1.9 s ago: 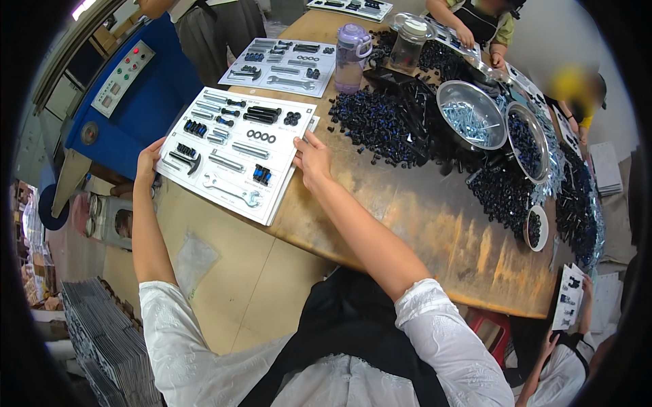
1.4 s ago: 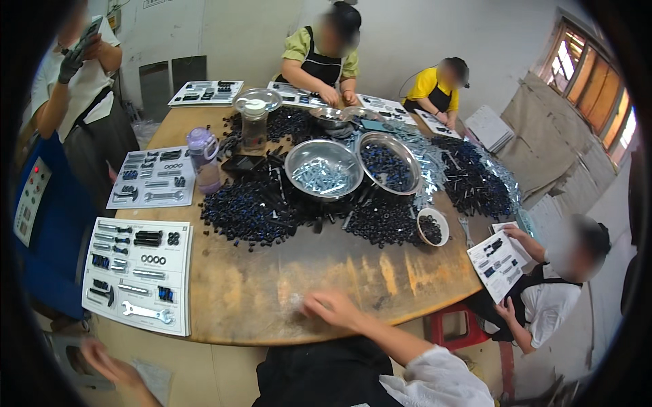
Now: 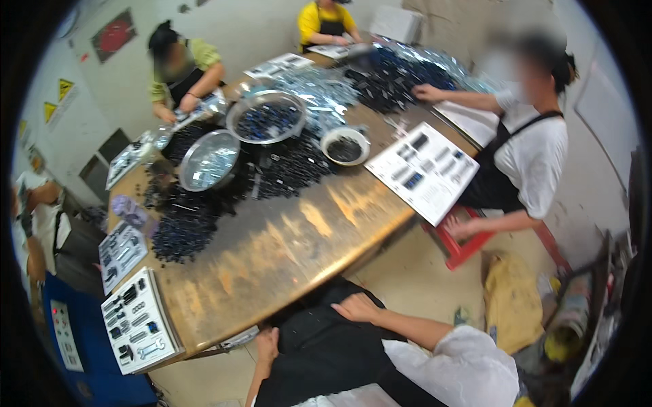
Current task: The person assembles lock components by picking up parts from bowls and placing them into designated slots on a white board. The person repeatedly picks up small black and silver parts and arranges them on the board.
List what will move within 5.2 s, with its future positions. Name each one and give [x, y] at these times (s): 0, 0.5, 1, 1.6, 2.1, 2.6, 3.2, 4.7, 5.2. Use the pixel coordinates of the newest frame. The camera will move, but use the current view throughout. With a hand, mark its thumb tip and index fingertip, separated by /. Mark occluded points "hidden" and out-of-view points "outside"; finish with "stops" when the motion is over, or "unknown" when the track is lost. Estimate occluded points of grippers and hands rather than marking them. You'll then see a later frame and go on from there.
white parts board, partly filled: [423, 171] [423, 171] [422, 172] [418, 185] [396, 210] [339, 247] [287, 263] stops
left hand: [275, 328]/[274, 336] [269, 323]/[268, 332] [276, 336]/[277, 334] [334, 287]/[339, 283] [382, 259]/[385, 276] [312, 300]/[320, 303] [246, 324]/[250, 340] [216, 330]/[220, 331] [214, 329]/[220, 333]
right hand: [332, 308]/[348, 313] [395, 223]/[390, 232] [466, 181]/[459, 179] [459, 199]/[457, 192] [443, 223]/[440, 217] [393, 261]/[390, 251] [333, 296]/[327, 302] [321, 116]/[330, 106] [322, 113]/[330, 107]

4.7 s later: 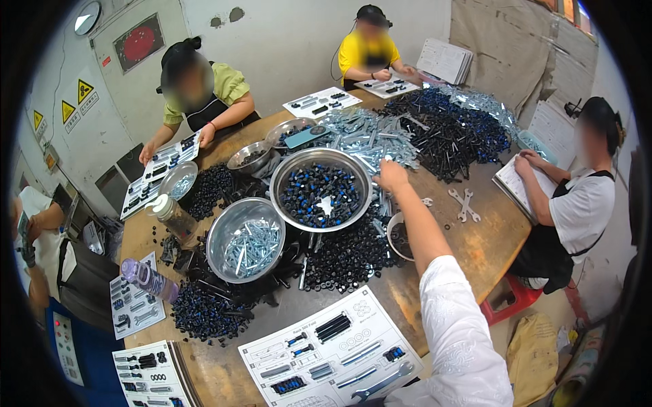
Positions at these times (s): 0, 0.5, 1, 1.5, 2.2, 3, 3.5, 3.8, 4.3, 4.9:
silver metal pin: hidden [387, 161] [393, 165] [395, 211] [239, 388] [266, 352] [266, 346] [271, 346] [264, 350] [264, 350]
silver metal pin: hidden [387, 164] [397, 169] [398, 216] [293, 375] [266, 358] stops
left hand: [245, 406]/[248, 405] [244, 405]/[248, 406] [245, 400]/[249, 399] [241, 403]/[245, 402] [249, 387]/[259, 382] [272, 356]/[269, 345] [275, 351]/[274, 339] [272, 347]/[271, 338] [237, 359]/[240, 349] [249, 402]/[256, 399]
right hand: [373, 179]/[384, 167] [377, 178]/[385, 169] [379, 184]/[387, 176] [395, 221]/[406, 213] [301, 379]/[297, 373] [323, 356]/[313, 346] [318, 371]/[311, 374] [323, 372]/[315, 376] [332, 353]/[320, 353] [342, 228]/[328, 221]

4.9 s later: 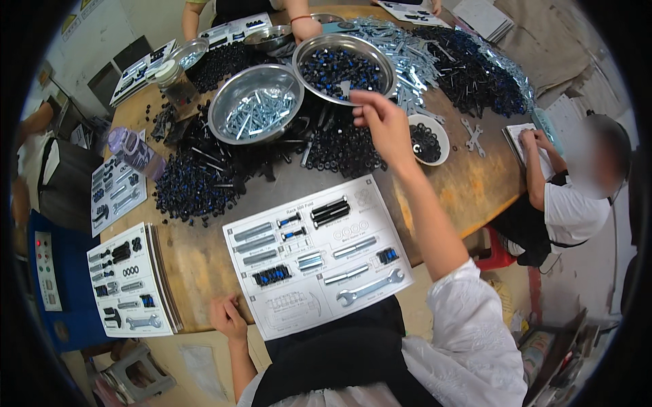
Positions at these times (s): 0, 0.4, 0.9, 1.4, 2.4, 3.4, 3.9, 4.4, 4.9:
black bolt with blue band: hidden hidden [353, 62] [312, 164] [297, 244] stops
short black and blue screw: hidden hidden hidden hidden hidden hidden [277, 282] [277, 303] [279, 301]
short black and blue screw: hidden hidden hidden hidden hidden [213, 219] [242, 279] [272, 302] [274, 302]
left hand: [225, 299]/[233, 296] [229, 302]/[237, 300] [231, 304]/[239, 305] [227, 285]/[236, 286] [294, 248]/[292, 241] [214, 217]/[210, 221] [241, 278]/[242, 276] [262, 291]/[259, 289] [195, 215]/[193, 224]
right hand: [366, 106]/[353, 95] [368, 73]/[358, 54] [356, 65]/[354, 60] [319, 159]/[310, 150] [307, 244]/[307, 238] [234, 195]/[240, 193] [282, 286]/[281, 282] [284, 298]/[280, 294] [232, 203]/[236, 200]

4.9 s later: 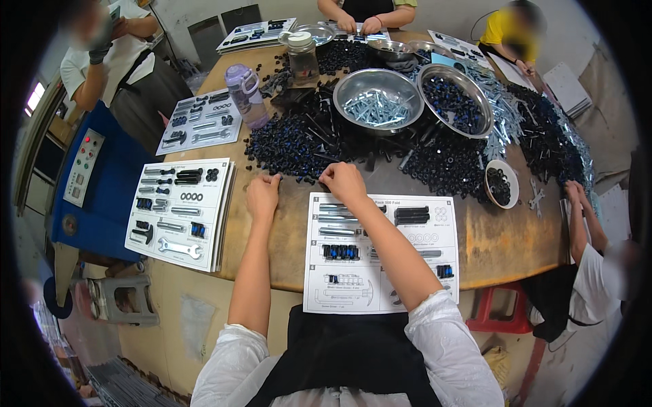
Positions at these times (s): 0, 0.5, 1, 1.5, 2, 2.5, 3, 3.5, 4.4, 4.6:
short black and blue screw: [279, 177] [324, 237] [340, 280] stops
short black and blue screw: [321, 179] [327, 186] [343, 281] stops
short black and blue screw: hidden hidden hidden hidden [312, 184] [359, 280] [347, 279] stops
short black and blue screw: hidden hidden hidden hidden [299, 175] [327, 228] [343, 261] [356, 279] stops
left hand: [279, 175]/[272, 183] [321, 236]/[320, 234] [337, 277]/[334, 275] [284, 186]/[284, 188] [299, 173]/[293, 179] [323, 225]/[322, 225] [337, 260]/[335, 259] [312, 176]/[306, 180] [356, 277]/[353, 275] [353, 278]/[350, 276]
right hand: [322, 177]/[326, 177] [330, 179]/[331, 180] [348, 286]/[352, 282] [328, 198]/[324, 197] [316, 186]/[316, 183] [364, 283]/[365, 279] [352, 281]/[355, 278] [322, 176]/[325, 172] [352, 207]/[351, 203] [373, 269]/[373, 265]

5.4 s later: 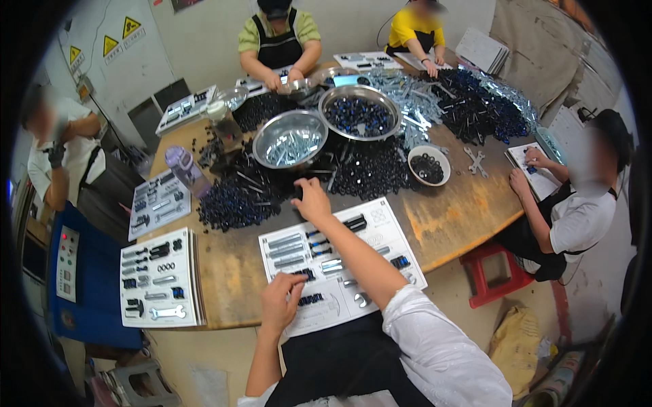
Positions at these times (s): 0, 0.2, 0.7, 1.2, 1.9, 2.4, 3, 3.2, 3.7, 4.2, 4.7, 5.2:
small black hammer: [300, 191] [299, 193] [312, 293] [324, 309] [317, 310] stops
silver hex key: hidden hidden hidden hidden hidden [300, 142] [294, 315] [300, 323] [303, 323] stops
black lock nuts: hidden hidden hidden hidden hidden hidden hidden hidden hidden hidden [411, 205] [408, 190]
left hand: [301, 285]/[303, 279] [281, 293]/[285, 290] [301, 299]/[303, 278] [310, 317]/[309, 307] [262, 305]/[258, 297] [265, 306]/[264, 303] [231, 286]/[241, 280] [256, 294]/[265, 294] [296, 327]/[286, 317] [264, 321]/[259, 310] [263, 314]/[265, 312] [290, 292]/[293, 291]
right hand: [293, 201]/[297, 184] [301, 198]/[301, 188] [339, 304]/[327, 303] [333, 310]/[332, 302] [307, 175]/[299, 169] [299, 141]/[307, 134] [303, 314]/[296, 311] [313, 325]/[307, 321] [320, 320]/[321, 317] [391, 206]/[388, 201] [410, 205]/[413, 201] [406, 191]/[412, 182]

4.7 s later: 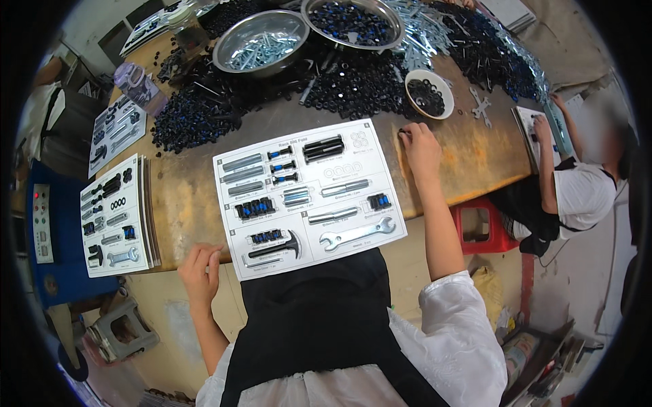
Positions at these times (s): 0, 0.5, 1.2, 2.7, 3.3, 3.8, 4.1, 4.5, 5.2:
black lock nuts: hidden hidden [334, 109] [363, 110] [354, 138] stops
black lock nuts: [401, 132] [401, 116] [395, 117] [398, 138] [361, 137] stops
black washers: hidden hidden hidden hidden hidden hidden [413, 89] [425, 92] [332, 173]
left hand: [215, 252]/[218, 249] [242, 229]/[246, 227] [333, 114]/[329, 108] [363, 121]/[360, 101] [350, 152]/[347, 110] [209, 200]/[205, 186] [195, 221]/[194, 212] [200, 220]/[203, 216] [201, 220]/[203, 217]
right hand: [400, 132]/[404, 129] [397, 116]/[406, 107] [390, 120]/[397, 113] [393, 147]/[391, 135] [372, 126]/[371, 100] [410, 100]/[412, 82] [413, 100]/[416, 90] [424, 94]/[429, 89] [333, 173]/[340, 167]

